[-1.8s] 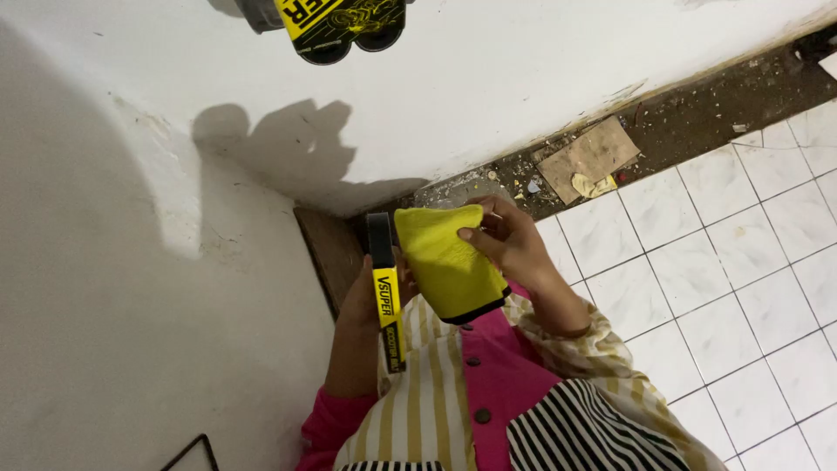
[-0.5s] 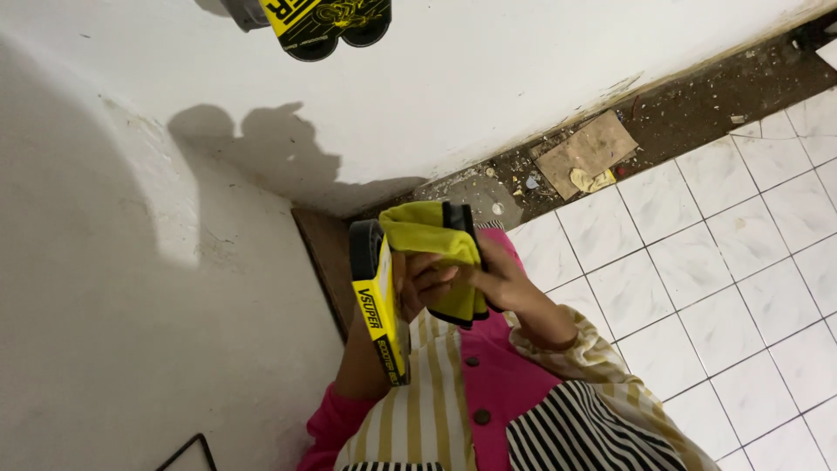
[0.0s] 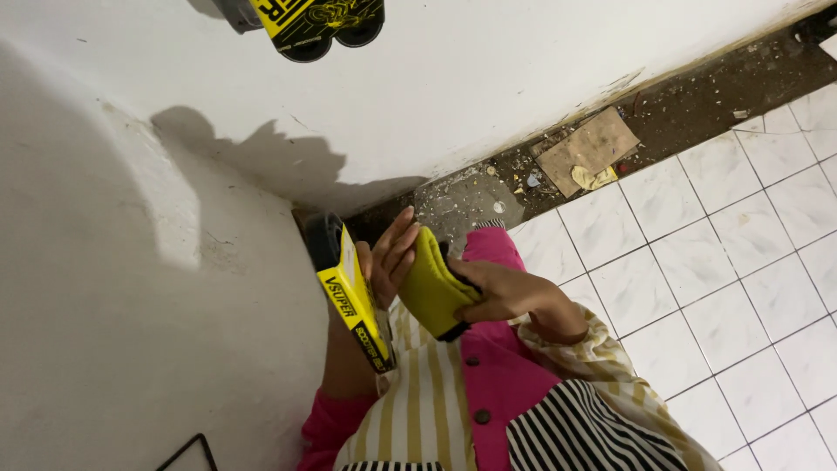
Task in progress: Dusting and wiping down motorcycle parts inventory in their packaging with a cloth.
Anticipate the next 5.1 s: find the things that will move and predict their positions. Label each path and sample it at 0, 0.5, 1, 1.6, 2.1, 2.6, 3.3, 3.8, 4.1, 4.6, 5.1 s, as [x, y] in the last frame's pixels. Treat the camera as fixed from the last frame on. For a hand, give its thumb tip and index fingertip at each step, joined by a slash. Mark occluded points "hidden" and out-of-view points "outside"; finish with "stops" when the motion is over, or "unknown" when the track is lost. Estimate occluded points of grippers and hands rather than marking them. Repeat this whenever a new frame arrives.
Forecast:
scooter belt in yellow and black sleeve: [348, 293] [389, 301] [406, 313] [391, 289] [369, 303] [369, 313] [350, 311] [364, 306] [375, 304] [386, 300] [379, 301]
yellow cloth with black trim: [435, 284] [455, 282] [464, 273] [441, 227] [437, 244] [428, 248] [432, 250] [435, 233] [446, 258] [450, 253] [477, 244]
left hand: [360, 269]/[367, 275] [363, 278]/[392, 256] [386, 285]/[396, 271] [372, 249]/[387, 258] [382, 269]/[386, 273] [380, 300]/[394, 296] [345, 268]/[368, 285] [340, 280]/[362, 294] [296, 315]/[318, 325] [364, 270]/[387, 282] [366, 265]/[387, 285]
right hand: [462, 317]/[434, 274] [489, 308]/[448, 257] [482, 248]/[449, 213] [465, 230]/[431, 215] [423, 248]/[449, 219] [464, 268]/[454, 187] [454, 280]/[439, 199] [431, 236]/[438, 208] [456, 285]/[440, 239] [451, 257]/[444, 226] [476, 211]/[442, 231]

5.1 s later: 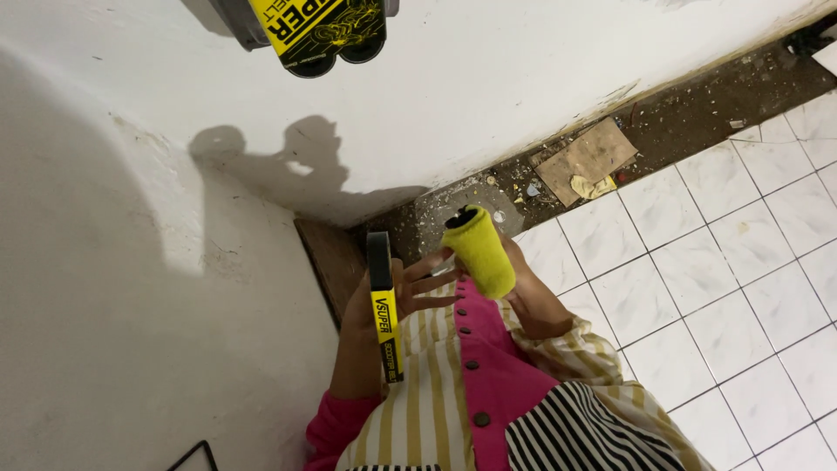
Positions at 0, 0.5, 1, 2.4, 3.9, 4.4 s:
scooter belt in yellow and black sleeve: [383, 307] [374, 291] [414, 259] [409, 262] [414, 311] [426, 306]
yellow cloth with black trim: [480, 251] [479, 263] [474, 245] [421, 252] [424, 277] [431, 272]
left hand: [370, 272]/[391, 291] [360, 258]/[388, 269] [381, 239]/[415, 240] [426, 270]/[407, 257] [409, 254]/[415, 249] [402, 270]/[418, 263]
right hand: [479, 218]/[445, 239] [470, 222]/[454, 218] [496, 222]/[485, 212] [397, 308]/[390, 236] [437, 337]/[405, 278] [461, 298]/[436, 256]

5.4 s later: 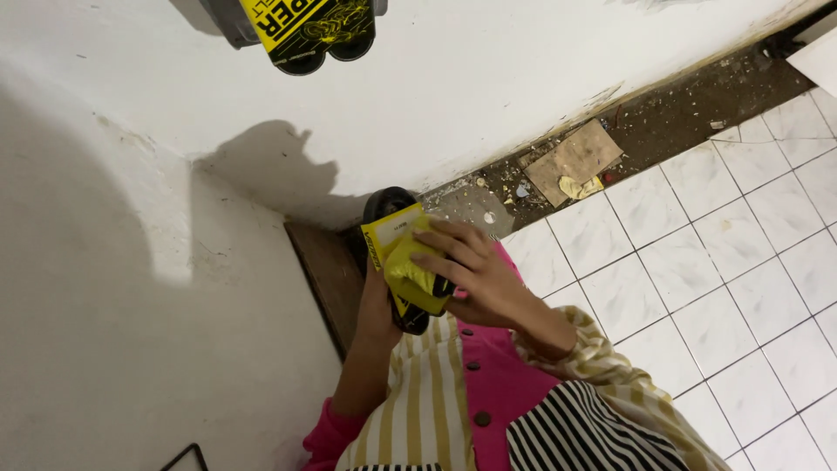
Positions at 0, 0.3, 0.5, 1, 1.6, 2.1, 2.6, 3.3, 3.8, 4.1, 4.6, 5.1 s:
scooter belt in yellow and black sleeve: [399, 254] [393, 253] [394, 253] [409, 264] [401, 268] [399, 258] [403, 256] [399, 270] [394, 262] [392, 267] [373, 258] [352, 255]
yellow cloth with black trim: [420, 268] [419, 266] [426, 265] [441, 237] [430, 245] [414, 280] [407, 291] [437, 249] [406, 293] [432, 254] [409, 302] [408, 318]
left hand: [380, 253]/[392, 238] [382, 254]/[376, 236] [380, 259]/[382, 239] [378, 268]/[406, 246] [375, 279]/[391, 250] [385, 295]/[388, 260] [380, 294]/[391, 262] [372, 291]/[392, 265] [366, 293]/[391, 269] [382, 292]/[380, 265] [343, 284]/[375, 262] [327, 275]/[334, 246]
right hand: [424, 285]/[416, 257] [407, 282]/[421, 240] [420, 280]/[429, 245] [436, 263]/[435, 232] [432, 274]/[424, 250] [422, 313]/[413, 292] [419, 319]/[401, 305] [433, 289]/[431, 245] [405, 321]/[404, 303] [429, 297]/[421, 260] [426, 321]/[401, 322] [436, 333]/[398, 341]

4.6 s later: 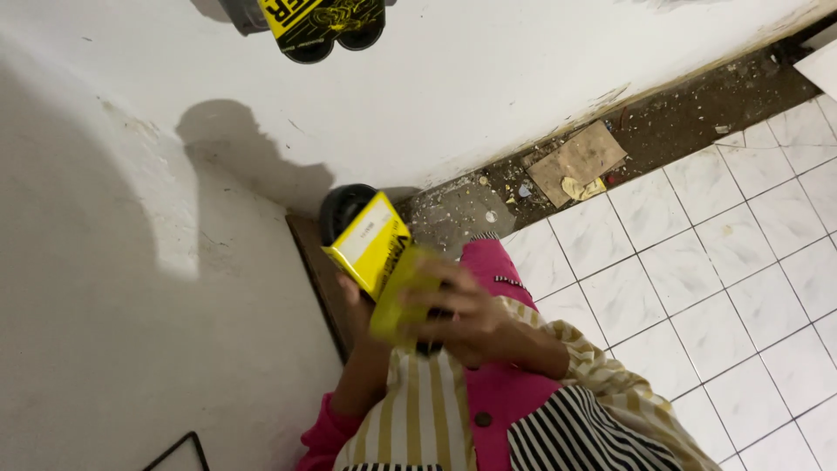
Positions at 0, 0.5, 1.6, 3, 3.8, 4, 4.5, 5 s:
scooter belt in yellow and black sleeve: [375, 255] [355, 252] [340, 253] [366, 255] [369, 257] [410, 276] [390, 257] [362, 249]
yellow cloth with black trim: [412, 300] [410, 316] [421, 278] [450, 308] [436, 314] [453, 256] [422, 271] [423, 309]
left hand: [345, 281]/[377, 259] [330, 271]/[337, 242] [297, 277]/[328, 245] [333, 263]/[357, 247] [345, 264]/[367, 253] [387, 269]/[390, 242] [354, 252]/[374, 226] [343, 254]/[361, 239]
right hand: [429, 320]/[403, 320] [439, 331]/[400, 339] [448, 286]/[412, 292] [456, 334]/[440, 336] [455, 346]/[426, 338] [473, 317]/[439, 276] [437, 304]/[410, 294] [446, 327]/[414, 330]

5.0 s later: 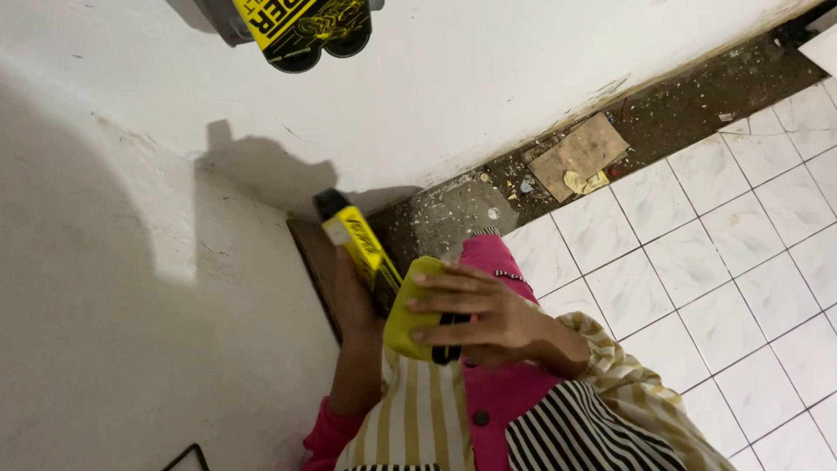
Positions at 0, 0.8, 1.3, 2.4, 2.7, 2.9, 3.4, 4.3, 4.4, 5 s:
scooter belt in yellow and black sleeve: [362, 251] [391, 255] [408, 258] [408, 286] [413, 284] [387, 262] [392, 267] [395, 271] [387, 262] [419, 286]
yellow cloth with black trim: [422, 311] [428, 280] [434, 335] [418, 240] [424, 236] [405, 275] [404, 275] [416, 263] [405, 287] [441, 229]
left hand: [343, 257]/[361, 241] [370, 254]/[390, 243] [388, 250]/[424, 256] [382, 246]/[422, 255] [379, 257]/[420, 253] [346, 260]/[382, 246] [345, 274]/[383, 256] [381, 290]/[390, 260] [359, 286]/[380, 259] [400, 285]/[404, 249]
right hand: [446, 329]/[414, 332] [444, 303]/[417, 310] [461, 380]/[442, 379] [434, 255]/[421, 238] [431, 254]/[423, 231] [415, 306]/[400, 296] [410, 303]/[402, 301] [422, 302]/[408, 290] [406, 312]/[397, 314] [457, 287]/[437, 243]

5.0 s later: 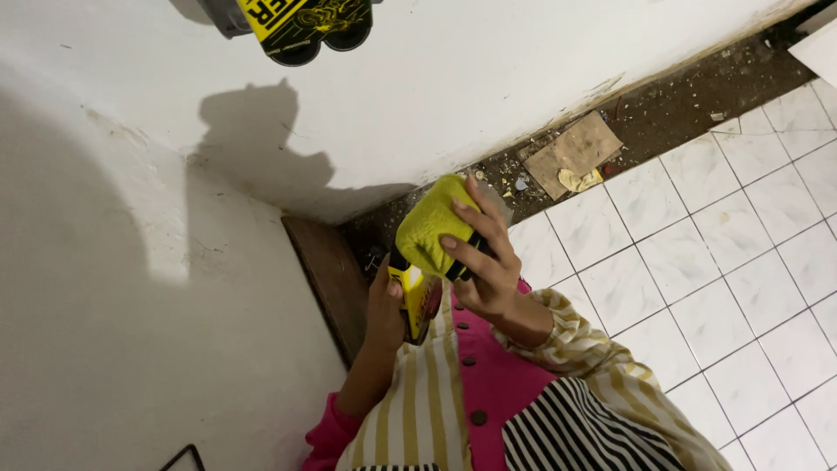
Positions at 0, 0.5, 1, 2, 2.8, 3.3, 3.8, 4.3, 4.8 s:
scooter belt in yellow and black sleeve: [416, 285] [371, 257] [409, 287] [389, 273] [404, 284] [387, 276] [385, 256] [368, 253] [390, 260]
yellow cloth with black trim: [439, 228] [402, 277] [430, 232] [413, 273] [431, 255] [417, 264] [410, 285] [411, 300] outside
left hand: [397, 283]/[400, 248] [364, 283]/[370, 252] [397, 283]/[398, 248] [374, 288]/[388, 256] [380, 292]/[399, 262] [348, 286]/[381, 259] [345, 281]/[387, 255] [318, 267]/[380, 229] [334, 247]/[394, 232]
right hand: [456, 286]/[435, 242] [412, 299]/[401, 300] [445, 291]/[427, 246] [412, 302]/[400, 295] [439, 301]/[413, 273] [432, 312]/[401, 285] [426, 315]/[397, 302] [428, 333]/[395, 325] [447, 469]/[384, 454]

